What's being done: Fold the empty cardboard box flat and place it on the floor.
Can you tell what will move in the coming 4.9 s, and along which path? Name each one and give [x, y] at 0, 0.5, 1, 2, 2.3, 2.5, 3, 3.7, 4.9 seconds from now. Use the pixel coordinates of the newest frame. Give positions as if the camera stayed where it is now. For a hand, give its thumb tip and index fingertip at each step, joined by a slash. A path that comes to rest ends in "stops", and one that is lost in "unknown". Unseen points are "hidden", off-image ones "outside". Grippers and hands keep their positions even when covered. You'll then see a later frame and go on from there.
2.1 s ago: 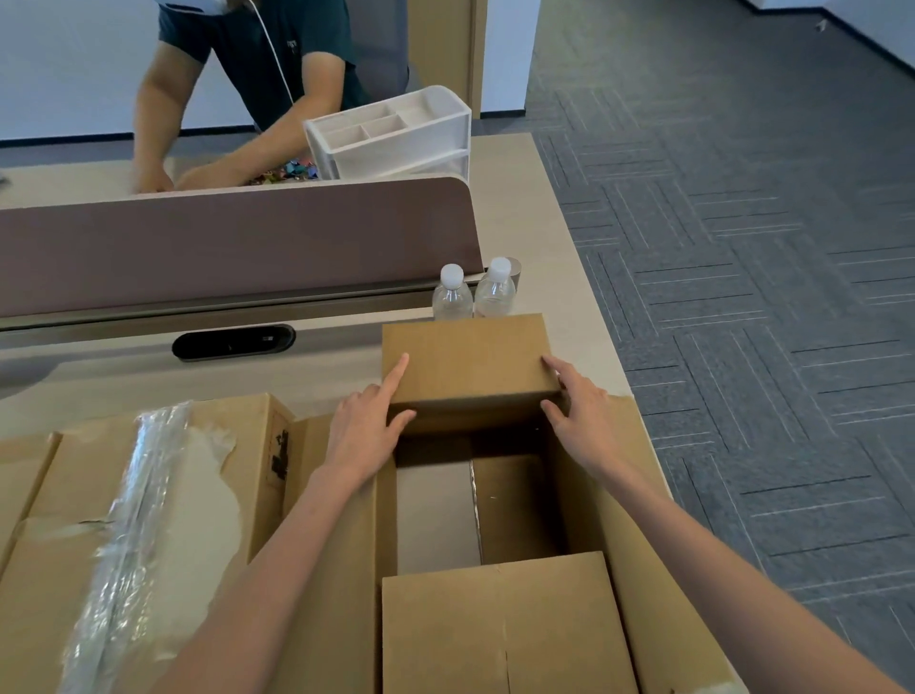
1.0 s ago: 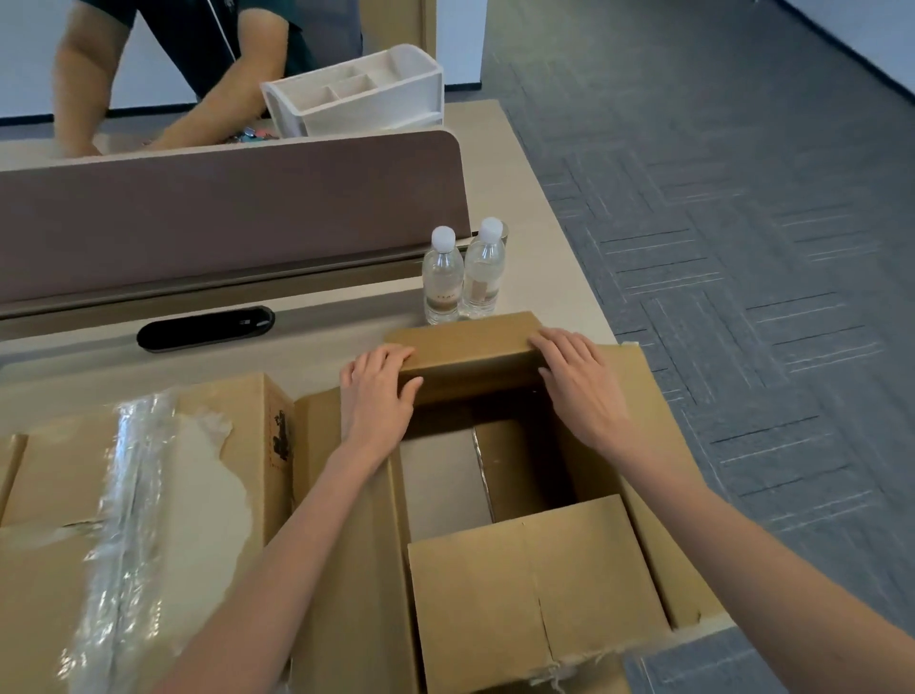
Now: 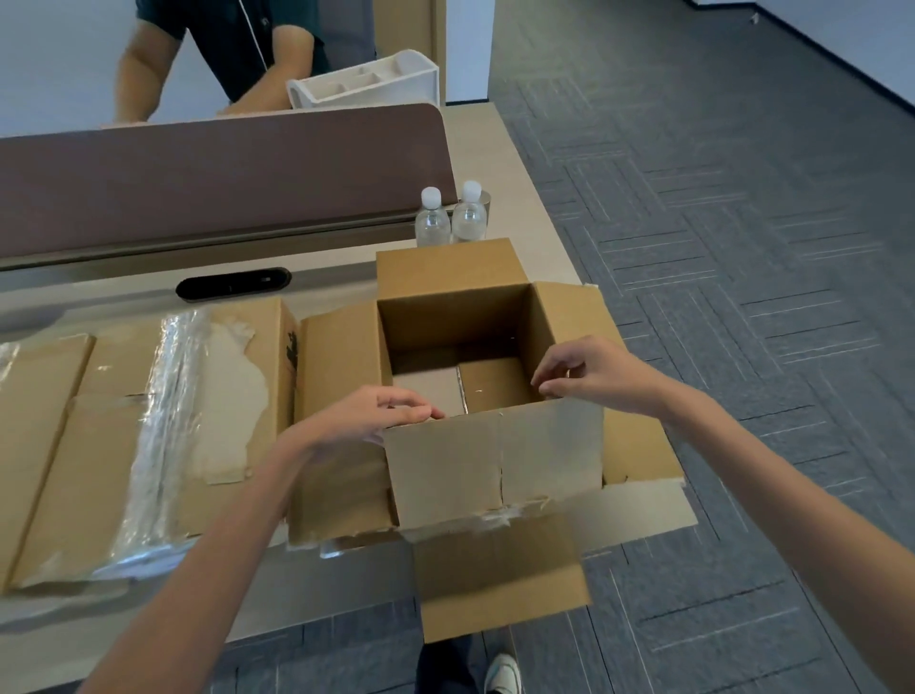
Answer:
open empty cardboard box: [472, 408] [474, 431] [475, 431] [475, 426] [475, 425] [473, 418] [494, 341] [559, 330] [588, 388]
left hand: [432, 410]/[445, 415] [452, 510]/[459, 483] [465, 534]/[456, 501] [465, 531]/[455, 515] [463, 533]/[452, 531] [452, 533]/[451, 530] [444, 501]/[449, 489] [450, 516]/[459, 449] [435, 496]/[451, 432]
right hand: [537, 382]/[532, 385] [565, 493]/[542, 471] [550, 518]/[549, 502] [579, 426]/[607, 415] [577, 424]/[584, 424] [579, 421]/[582, 424] [620, 359]/[624, 364] [659, 356]/[666, 342] [626, 408]/[612, 401]

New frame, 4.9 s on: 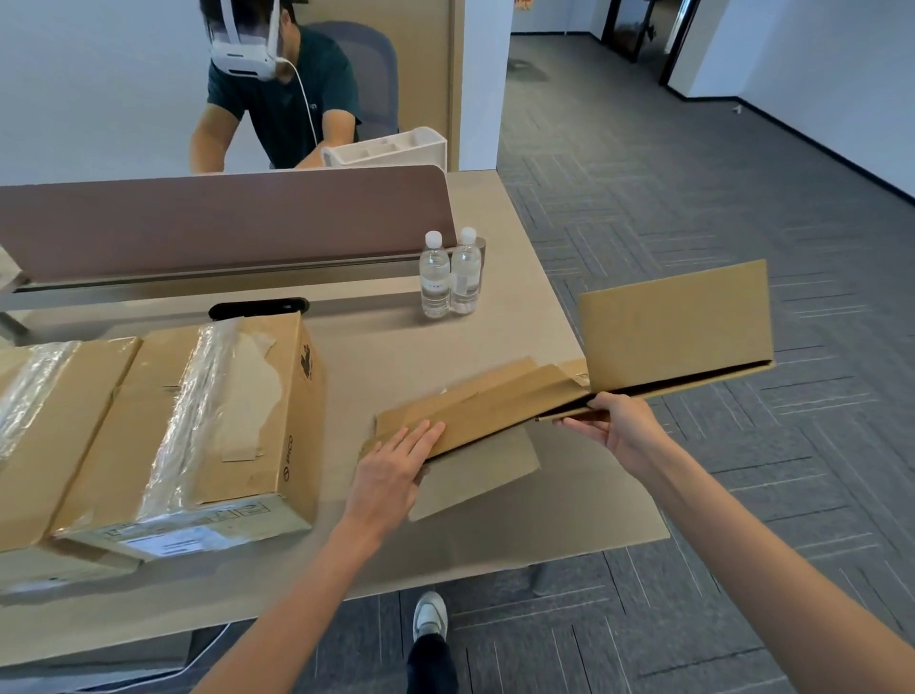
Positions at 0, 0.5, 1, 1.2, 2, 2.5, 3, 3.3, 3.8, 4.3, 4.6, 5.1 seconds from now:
open empty cardboard box: [558, 393] [566, 406] [551, 417] [551, 396] [584, 262] [621, 224] [609, 242] [535, 275] [610, 320] [600, 399] [545, 407] [471, 407]
left hand: [421, 486]/[437, 427] [404, 503]/[439, 451] [400, 511]/[443, 456] [426, 489]/[444, 435] [450, 279]/[460, 219] outside outside outside outside/[520, 17] [528, 156]/[502, 227] [488, 238]/[471, 285] [438, 266]/[429, 295]
right hand: [588, 408]/[578, 404] [615, 376]/[605, 391] [618, 409]/[634, 413] [626, 386]/[639, 391] [645, 193]/[672, 153] [687, 190]/[708, 117] [716, 204]/[711, 118] outside [797, 139]/[752, 95] [680, 253]/[675, 252] [596, 303]/[605, 296] [517, 300]/[515, 300]

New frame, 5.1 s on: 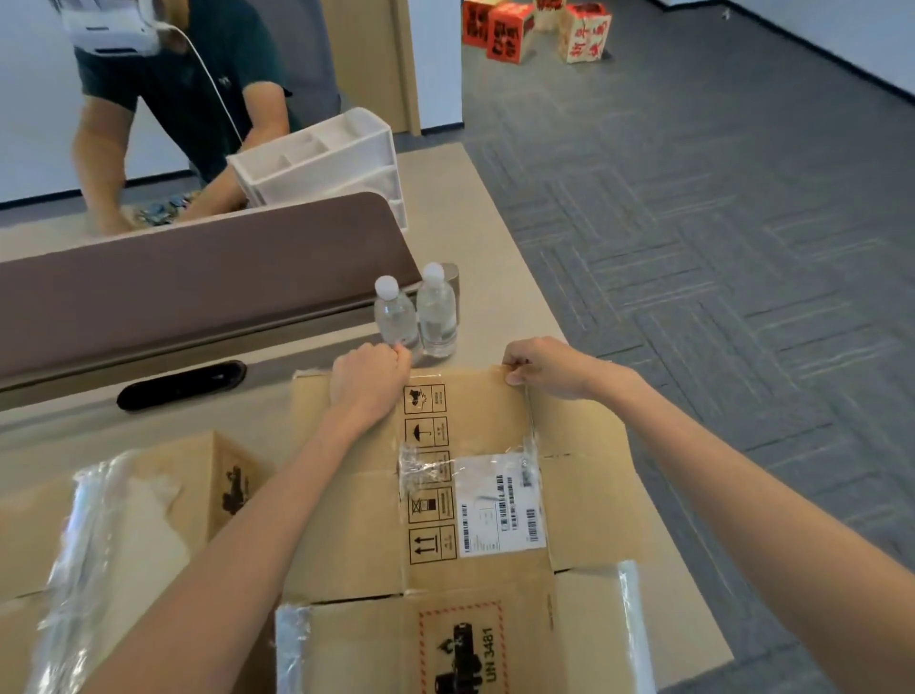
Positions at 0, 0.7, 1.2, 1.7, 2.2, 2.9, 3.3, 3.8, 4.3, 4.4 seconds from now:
open empty cardboard box: [465, 551] [451, 551] [452, 563] [451, 554] [459, 594] [463, 598] [461, 604] [464, 616] [459, 634] [458, 626]
left hand: [395, 340]/[388, 386] [393, 404]/[393, 396] [411, 472]/[401, 439] [410, 472]/[392, 439] [407, 504]/[390, 466] [381, 587]/[371, 544] [383, 590]/[372, 546] [351, 606]/[316, 578] [336, 591]/[294, 556] [345, 585]/[315, 553]
right hand: [510, 375]/[508, 374] [487, 428]/[478, 383] [485, 474]/[494, 436] [485, 477]/[495, 437] [494, 499]/[502, 460] [527, 580]/[543, 533] [528, 581]/[544, 533] [562, 590]/[607, 563] [567, 579]/[603, 556] [564, 569]/[589, 560]

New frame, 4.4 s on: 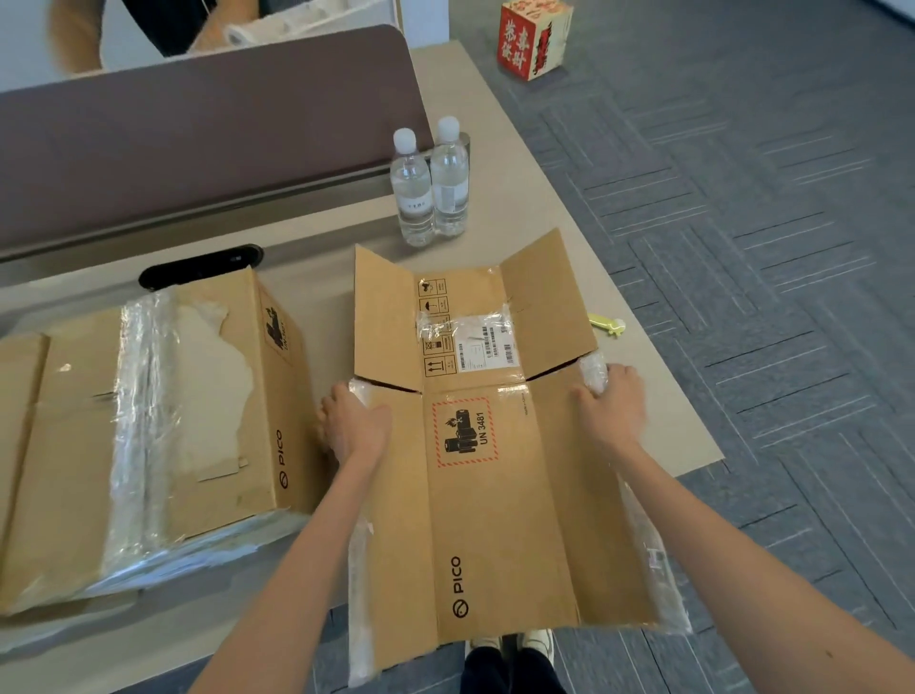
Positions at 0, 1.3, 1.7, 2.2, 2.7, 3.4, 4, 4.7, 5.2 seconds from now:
open empty cardboard box: [486, 436] outside hidden hidden hidden hidden outside outside outside
left hand: [383, 409]/[352, 387] outside/[861, 448] outside unknown
right hand: [579, 384]/[600, 378] outside unknown

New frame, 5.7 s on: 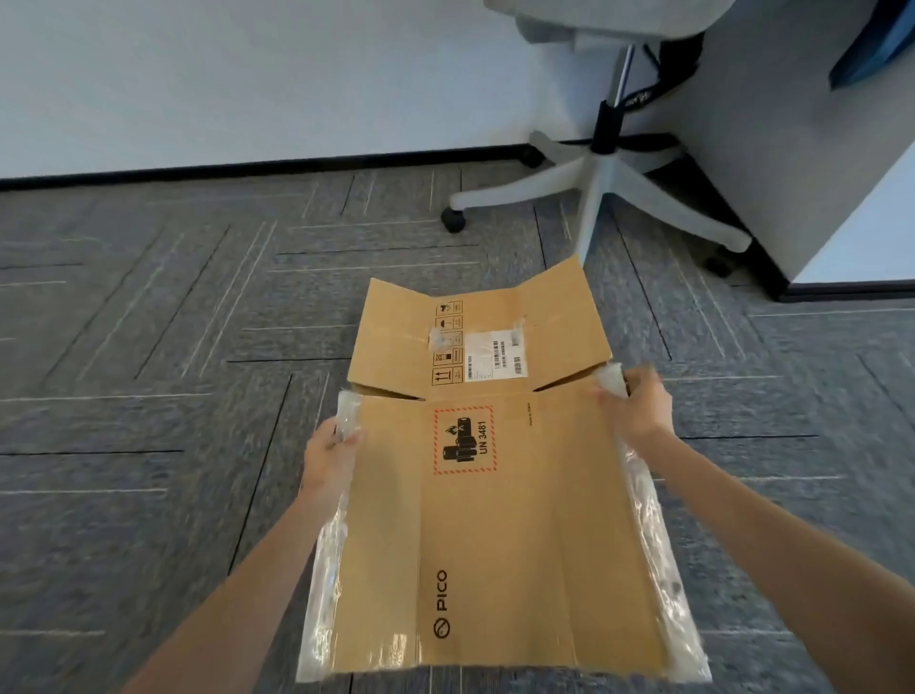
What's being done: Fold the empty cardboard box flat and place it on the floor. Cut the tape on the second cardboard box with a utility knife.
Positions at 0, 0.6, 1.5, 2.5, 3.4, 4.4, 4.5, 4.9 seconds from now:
open empty cardboard box: [489, 465] [481, 467] [458, 476] [376, 491] [376, 491] hidden hidden hidden
left hand: [366, 438]/[364, 432] [366, 445]/[352, 449] [381, 456]/[372, 424] outside unknown
right hand: [589, 385]/[617, 387] [603, 430]/[608, 403] [543, 455]/[563, 421] outside unknown

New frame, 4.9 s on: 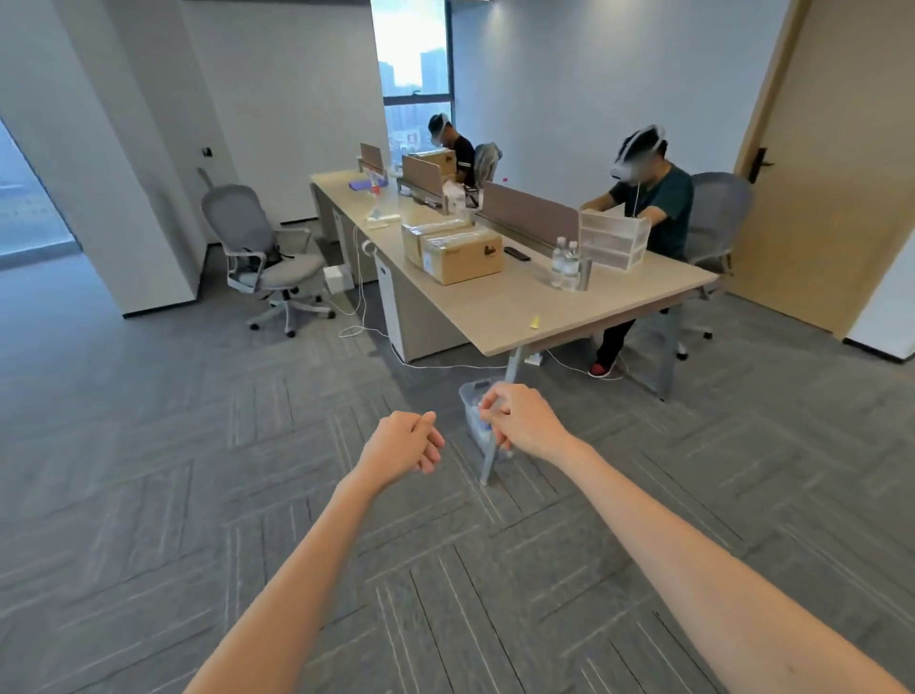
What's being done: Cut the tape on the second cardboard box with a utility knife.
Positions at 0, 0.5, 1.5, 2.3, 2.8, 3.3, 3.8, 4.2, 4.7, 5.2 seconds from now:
taped cardboard box with torn patch: [463, 255] [463, 255] [463, 255] [462, 255] [462, 255] [464, 256] [478, 267] [491, 277] [499, 286] [498, 282]
left hand: [428, 413]/[436, 451] [396, 278]/[408, 277] [434, 217]/[439, 217] [448, 233]/[452, 239] [449, 234]/[451, 236] [448, 237]/[454, 233] [461, 246]/[467, 243] [474, 252]/[481, 253] [482, 263]/[492, 262] [484, 260]/[497, 255]
right hand: [484, 413]/[486, 418] [440, 276]/[426, 280] [460, 231]/[451, 230] [463, 245]/[472, 240] [464, 246]/[472, 239] [466, 247]/[474, 240] [479, 259]/[488, 252] [494, 269]/[503, 262] [502, 275]/[512, 268] [518, 314]/[533, 315]

